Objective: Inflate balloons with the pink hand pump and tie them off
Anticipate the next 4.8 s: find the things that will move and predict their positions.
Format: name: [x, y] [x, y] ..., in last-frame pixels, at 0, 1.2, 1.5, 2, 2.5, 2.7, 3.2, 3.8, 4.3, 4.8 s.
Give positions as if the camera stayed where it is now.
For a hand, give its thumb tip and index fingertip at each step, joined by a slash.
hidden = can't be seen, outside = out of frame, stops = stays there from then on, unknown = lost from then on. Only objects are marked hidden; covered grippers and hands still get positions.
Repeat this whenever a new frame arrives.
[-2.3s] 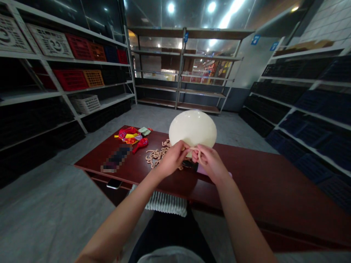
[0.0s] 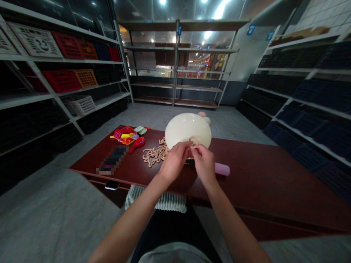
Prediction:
left hand: [189, 149]/[193, 144] [189, 147]/[188, 147] [190, 148]/[191, 146] [190, 151]/[194, 147] [185, 148]/[184, 146] [182, 145]/[182, 146] [185, 147]/[186, 144] [182, 143]/[182, 144] [186, 146]/[182, 151] [188, 144]/[188, 146]
right hand: [190, 146]/[188, 149] [191, 146]/[190, 146] [190, 146]/[190, 151] [189, 149]/[190, 153] [183, 147]/[183, 151] [183, 147]/[181, 150] [183, 145]/[183, 148] [184, 147]/[181, 150] [188, 150]/[185, 153] [189, 147]/[186, 150]

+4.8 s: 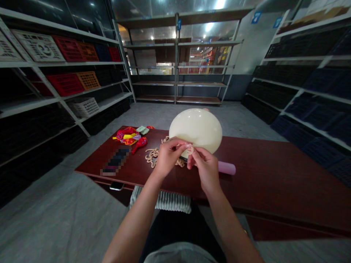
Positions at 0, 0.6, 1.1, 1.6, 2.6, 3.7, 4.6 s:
cream balloon: [196, 129] [202, 132] [198, 128] [199, 112] hidden [163, 106] [163, 106]
pink hand pump: [221, 167] [221, 167] [221, 167] [221, 167] [221, 167] [206, 162] [198, 153]
red Hello Kitty balloon: [140, 143] [140, 143] [140, 143] [140, 143] [140, 143] [141, 144] [172, 132]
left hand: [190, 144]/[190, 146] [177, 134]/[178, 141] [171, 130]/[173, 139] [186, 130]/[186, 137] unknown
right hand: [192, 148]/[188, 150] [191, 151]/[189, 155] [191, 154]/[189, 158] [202, 145]/[199, 145] [210, 143]/[209, 146] [199, 162]/[201, 157] [197, 141]/[187, 148]

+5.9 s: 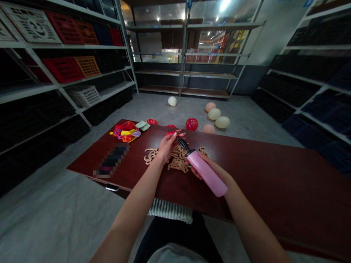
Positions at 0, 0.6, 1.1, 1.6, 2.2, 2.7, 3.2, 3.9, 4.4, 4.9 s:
pink hand pump: [204, 170] [207, 170] [205, 171] [191, 168] [194, 153] [202, 150] [204, 150] [193, 154] [202, 151] [202, 151]
red Hello Kitty balloon: [174, 134] [174, 135] [173, 135] [157, 139] [133, 132] [161, 120] [170, 125] [115, 127] [139, 110] [168, 123]
left hand: [178, 132]/[181, 131] [182, 136]/[190, 139] [181, 135]/[190, 136] [167, 129]/[173, 133] [144, 127]/[153, 129] [169, 115]/[178, 132] [181, 121]/[185, 135] [139, 121]/[140, 130] [153, 104]/[162, 123] [182, 121]/[183, 135]
right hand: [197, 153]/[188, 163] [199, 152]/[191, 164] [198, 154]/[190, 164] [190, 170]/[185, 165] [201, 161]/[201, 148] [203, 155]/[208, 150] [204, 156]/[208, 150] [198, 157]/[201, 151] [202, 156]/[206, 150] [202, 156]/[206, 149]

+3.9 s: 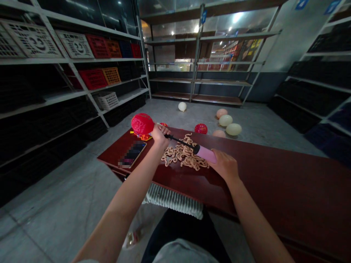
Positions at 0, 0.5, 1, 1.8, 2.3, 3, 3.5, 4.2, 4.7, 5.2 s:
pink hand pump: [204, 153] [213, 150] [212, 151] [202, 154] [210, 152] [215, 149] [203, 151] [209, 150] [219, 147] [208, 150]
red Hello Kitty balloon: [143, 124] [159, 112] [179, 124] [148, 125] [145, 109] [181, 117] [153, 122] [141, 113] [185, 114] [169, 124]
left hand: [158, 122]/[159, 129] [173, 107]/[178, 123] [195, 123]/[196, 135] [168, 125]/[166, 133] [163, 103]/[170, 121] [200, 121]/[199, 130] [173, 125]/[171, 131] [159, 106]/[166, 122] [202, 111]/[205, 129] [188, 124]/[187, 134]
right hand: [208, 158]/[212, 152] [213, 156]/[216, 151] [212, 156]/[216, 151] [206, 159]/[211, 153] [208, 157]/[212, 150] [214, 154]/[218, 150] [208, 157]/[211, 153] [209, 155]/[216, 149] [213, 153]/[222, 151] [209, 155]/[216, 153]

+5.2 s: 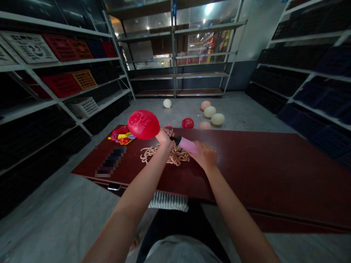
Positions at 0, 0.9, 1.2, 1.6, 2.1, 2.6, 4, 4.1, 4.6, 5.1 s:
pink hand pump: [186, 145] [187, 146] [193, 141] [192, 142] [181, 149] [180, 149] [179, 150] [178, 151] [181, 146] [190, 142]
red Hello Kitty balloon: [144, 124] [98, 108] [141, 97] [153, 109] [124, 129] [87, 122] [116, 133] [108, 133] [84, 115] [145, 108]
left hand: [163, 122]/[164, 132] [130, 103]/[136, 120] [167, 100]/[170, 117] [175, 112]/[176, 124] [149, 127]/[148, 135] [119, 115]/[125, 129] [142, 131]/[141, 137] [135, 130]/[134, 137] [121, 109]/[130, 125] [169, 110]/[174, 124]
right hand: [189, 149]/[195, 145] [188, 152]/[193, 144] [191, 148]/[197, 144] [191, 148]/[197, 144] [185, 153]/[190, 147] [183, 155]/[188, 147] [183, 155]/[188, 148] [183, 155]/[187, 149] [185, 153]/[189, 145] [188, 149]/[194, 143]

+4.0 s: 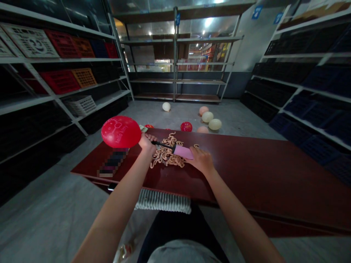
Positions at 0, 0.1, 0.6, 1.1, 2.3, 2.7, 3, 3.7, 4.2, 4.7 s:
pink hand pump: [182, 152] [182, 153] [186, 148] [195, 144] [181, 152] [191, 148] [194, 147] [186, 150] [184, 151] [198, 144]
red Hello Kitty balloon: [121, 132] [114, 132] [96, 112] [155, 110] [89, 125] [123, 101] [153, 109] [135, 130] [99, 124] [130, 80]
left hand: [147, 132]/[146, 138] [140, 130]/[139, 137] [132, 109]/[139, 124] [177, 112]/[181, 126] [124, 124]/[128, 133] [155, 104]/[161, 123] [177, 113]/[180, 129] [157, 130]/[159, 138] [132, 122]/[134, 131] [167, 92]/[171, 111]
right hand: [186, 157]/[191, 151] [186, 158]/[190, 151] [188, 155]/[192, 148] [191, 151]/[197, 146] [183, 158]/[189, 151] [188, 155]/[193, 147] [190, 153]/[196, 146] [189, 156]/[194, 148] [186, 156]/[193, 151] [193, 151]/[199, 148]

